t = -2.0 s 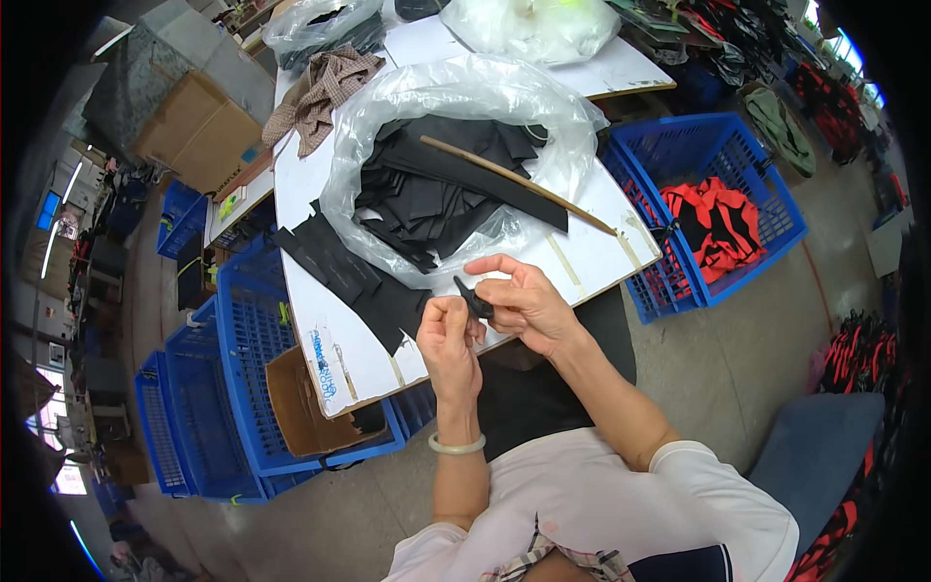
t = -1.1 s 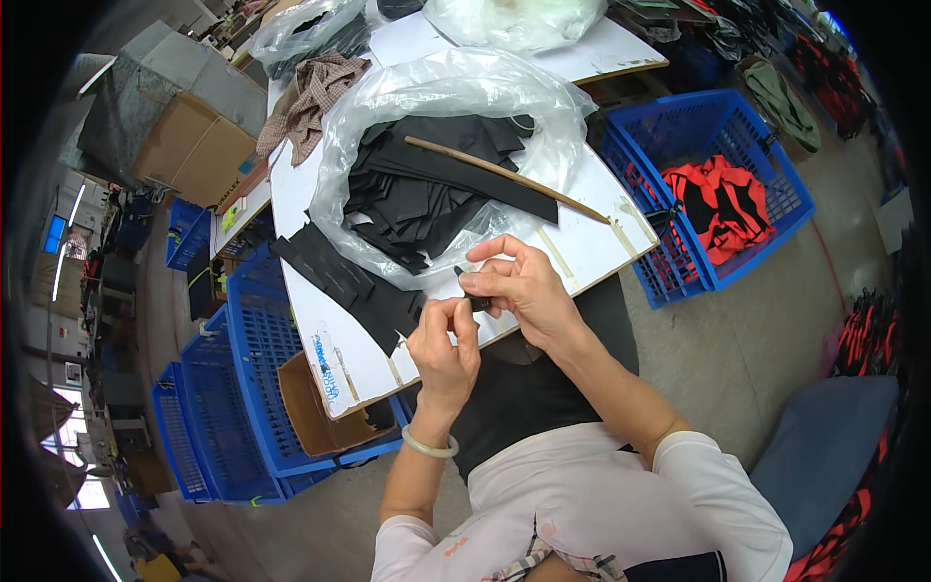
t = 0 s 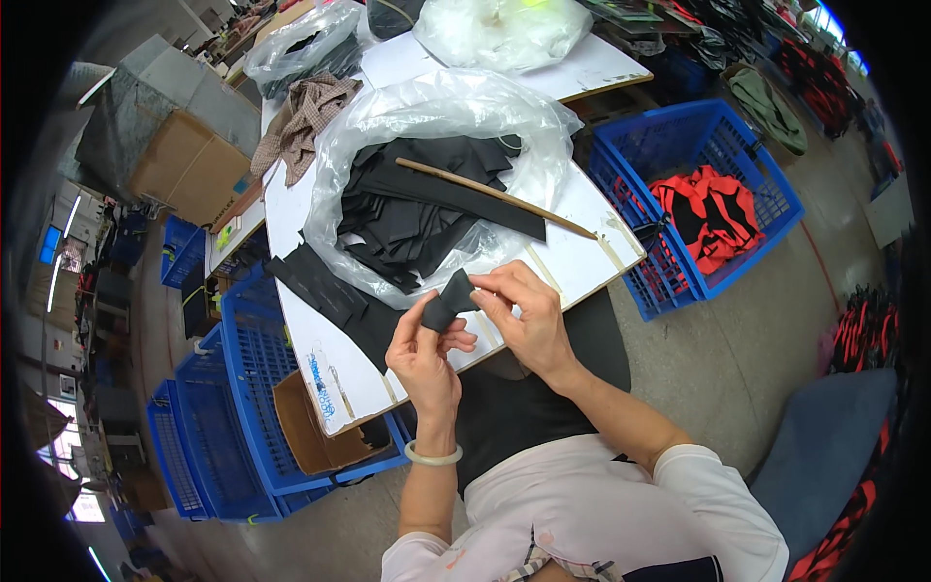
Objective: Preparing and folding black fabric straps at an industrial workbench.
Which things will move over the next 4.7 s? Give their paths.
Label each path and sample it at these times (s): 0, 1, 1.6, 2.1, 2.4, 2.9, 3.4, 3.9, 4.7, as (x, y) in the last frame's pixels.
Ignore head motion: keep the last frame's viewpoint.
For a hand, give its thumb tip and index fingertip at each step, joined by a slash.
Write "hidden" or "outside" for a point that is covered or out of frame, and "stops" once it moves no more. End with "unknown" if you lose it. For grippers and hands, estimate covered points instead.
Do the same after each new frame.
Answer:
short black fabric sleeve: (448, 301) (451, 311) (414, 345) (441, 337) (443, 336) (422, 334) (417, 330) (426, 336) (450, 333)
left hand: (436, 315)/(438, 293) (425, 312)/(453, 293) (451, 349)/(478, 376) (405, 304)/(430, 325) (414, 304)/(435, 322) (406, 304)/(421, 322) (405, 298)/(415, 317) (423, 305)/(432, 328) (444, 295)/(449, 328)
right hand: (482, 299)/(481, 281) (472, 328)/(480, 345) (447, 368)/(436, 391) (459, 341)/(462, 357) (460, 348)/(464, 347) (456, 357)/(443, 344) (452, 350)/(434, 336) (449, 352)/(436, 341) (467, 371)/(463, 348)

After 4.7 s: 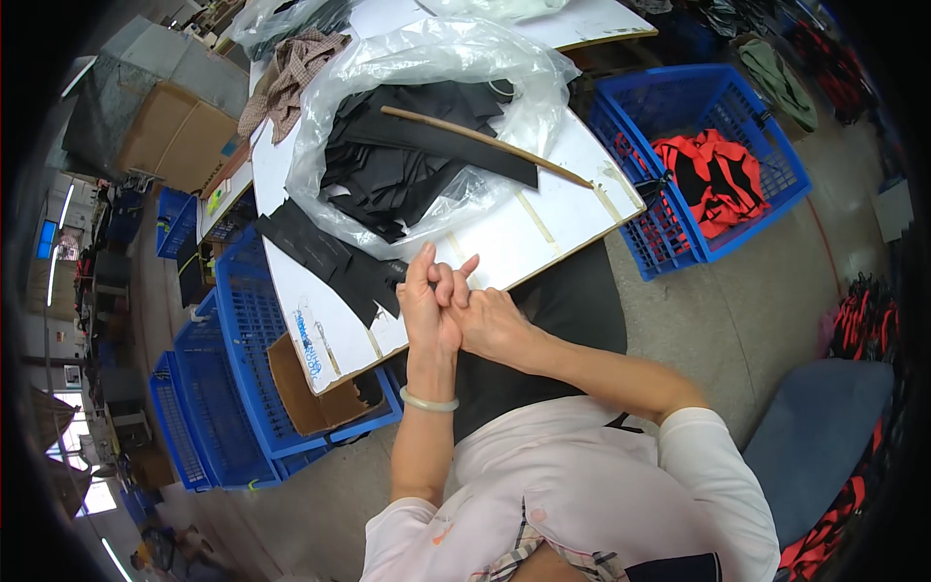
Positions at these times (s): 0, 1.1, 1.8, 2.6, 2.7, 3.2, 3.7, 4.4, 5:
wooden stick: (490, 141) (475, 263) (413, 241) (389, 242) (395, 237) (493, 143) (503, 129) stops
short black fabric sleeve: (433, 285) (335, 244) (390, 231) (345, 244) (352, 238) (334, 234) (435, 283) (415, 278) (411, 273)
long black fabric strap: hidden hidden hidden hidden hidden hidden hidden (435, 146) (483, 248)
left hand: (426, 245)/(430, 280) (309, 214)/(324, 237) (434, 234)/(437, 277) (322, 248)/(406, 251) (325, 243)/(411, 240) (307, 214)/(343, 202) (451, 277)/(475, 292) (395, 251)/(392, 253) (416, 244)/(426, 219)
right hand: (453, 326)/(449, 301) (591, 292)/(583, 272) (501, 351)/(484, 338) (505, 319)/(490, 326) (510, 313)/(494, 322) (587, 195)/(586, 190) (434, 248)/(433, 243) (450, 154)/(460, 143) (524, 243)/(524, 234)

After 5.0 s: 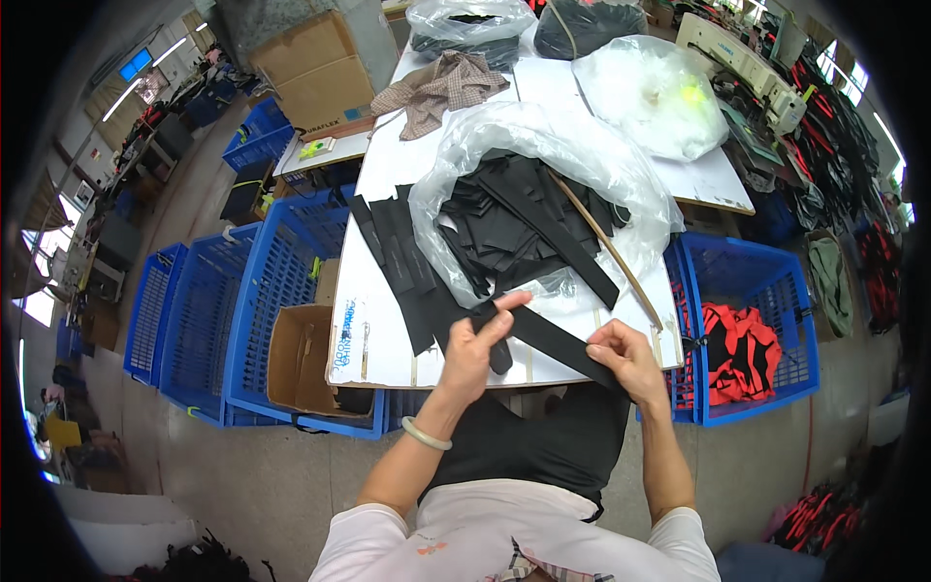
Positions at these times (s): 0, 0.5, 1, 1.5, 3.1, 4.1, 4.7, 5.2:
short black fabric sleeve: (492, 335) (500, 347) (489, 351) (483, 349) (509, 334) (534, 374) (505, 356) (366, 270)
long black fabric strap: (557, 343) (553, 355) (580, 368) (571, 403) (507, 332) (535, 370) (507, 340) (369, 279)
left hand: (511, 314)/(525, 297) (529, 341)/(532, 326) (484, 309)/(489, 324) (475, 309)/(486, 312) (541, 326)/(552, 331) (550, 384)/(560, 400) (515, 373)/(521, 378) (381, 284)/(367, 284)
right hand: (587, 354)/(590, 346) (550, 355)/(567, 338) (553, 366)/(559, 357) (530, 380)/(533, 374) (523, 405)/(524, 384) (549, 284)/(549, 307) (509, 313)/(517, 297) (498, 249)/(505, 237)

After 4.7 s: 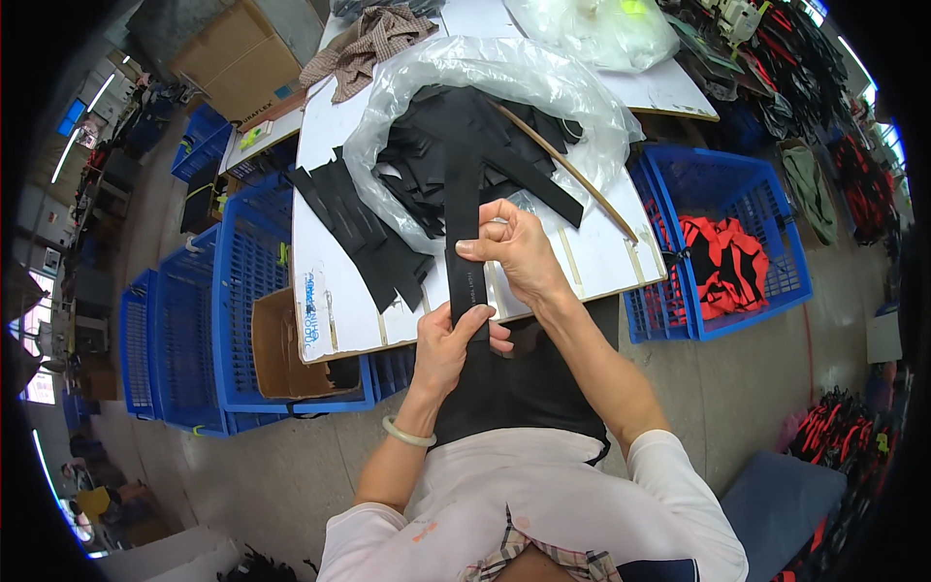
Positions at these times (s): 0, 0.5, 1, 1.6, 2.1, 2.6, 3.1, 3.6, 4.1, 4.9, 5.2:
short black fabric sleeve: (468, 291) (320, 237) (327, 241) stops
long black fabric strap: (467, 274) (325, 245) (331, 250) stops
short black fabric sleeve: hidden hidden (435, 226) (463, 237) (472, 245) (526, 240) (535, 246) (516, 259) (502, 220) (520, 233) (535, 227)
left hand: (482, 307)/(491, 312) (337, 247)/(324, 250) (426, 229)/(441, 232) (460, 241)/(475, 241) (478, 252)/(483, 249) (537, 279)/(530, 253) (545, 280)/(534, 268) (522, 281)/(510, 271) (490, 260)/(491, 255) (507, 263)/(509, 252) (522, 259)/(525, 249)
right hand: (463, 245)/(470, 227) (446, 184)/(451, 171) (465, 263)/(458, 252) (503, 272)/(497, 245) (515, 261)/(510, 236) (553, 265)/(544, 250) (553, 259)/(550, 252) (523, 255)/(510, 256) (509, 256)/(511, 242) (539, 268)/(536, 247) (541, 260)/(544, 239)

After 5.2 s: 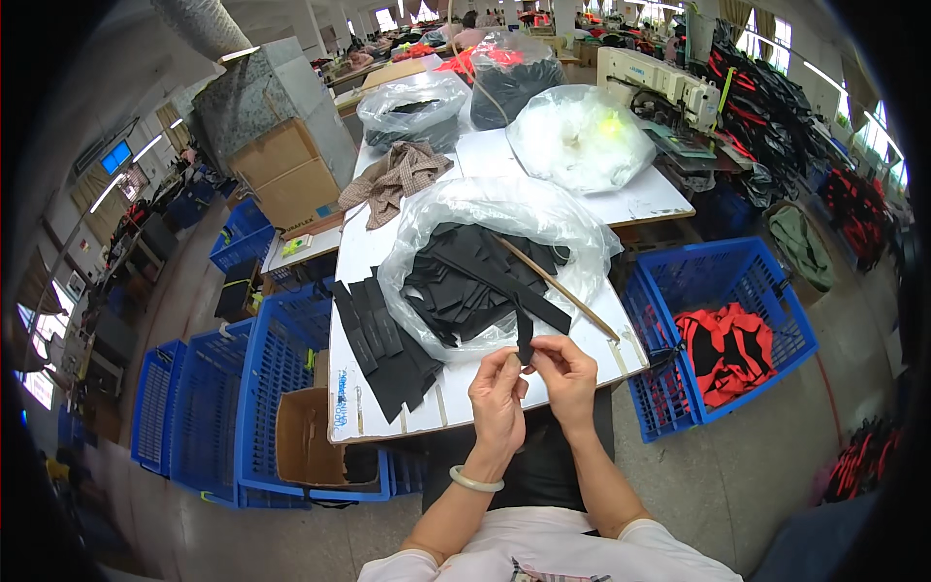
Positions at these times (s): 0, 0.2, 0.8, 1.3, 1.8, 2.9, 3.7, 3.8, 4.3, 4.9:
short black fabric sleeve: (524, 335) (523, 335) (498, 334) (516, 350) (501, 348) (506, 354) (492, 350) (486, 357) (487, 343) (496, 361)
left hand: (514, 359)/(516, 352) (511, 359)/(516, 358) (510, 364)/(509, 371) (504, 358)/(513, 362) (504, 357)/(505, 367) (493, 378)/(498, 359) (484, 373)/(473, 383) (493, 378)/(483, 386) (480, 363)/(484, 339) (477, 374)/(492, 356)
right hand: (530, 360)/(531, 343) (531, 360)/(541, 338) (532, 351)/(544, 328) (537, 367)/(548, 337) (527, 364)/(528, 332) (511, 378)/(507, 345) (497, 371)/(509, 355) (504, 368)/(511, 355) (503, 358)/(507, 345) (522, 362)/(523, 359)

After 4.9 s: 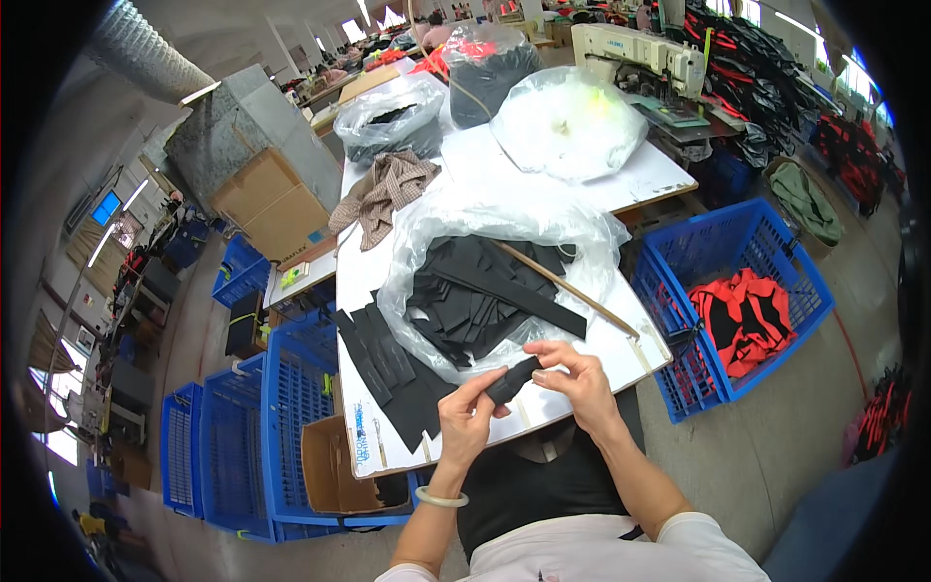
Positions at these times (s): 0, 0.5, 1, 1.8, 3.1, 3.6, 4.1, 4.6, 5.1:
wooden stick: (570, 287) (570, 287) (570, 287) (570, 287) (570, 287) (567, 282) (542, 446) (532, 459) (502, 438)
short black fabric sleeve: (512, 380) (512, 400) (486, 413) (480, 390) (434, 352) (436, 353) (421, 346) (416, 370) (418, 384)
left hand: (494, 394)/(507, 374) (477, 395)/(496, 389) (456, 376)/(478, 361) (458, 349)/(470, 371) (420, 334)/(434, 357) (420, 318)/(428, 333) (396, 316)/(409, 332) (386, 342)/(403, 360) (393, 352)/(405, 370)
right hand: (540, 379)/(540, 374) (539, 400)/(528, 429) (497, 424)/(495, 418) (492, 406)/(498, 409) (538, 348)/(548, 349) (573, 330)/(574, 318) (623, 386)/(620, 398) (595, 435)/(586, 473) (563, 491)/(557, 492)

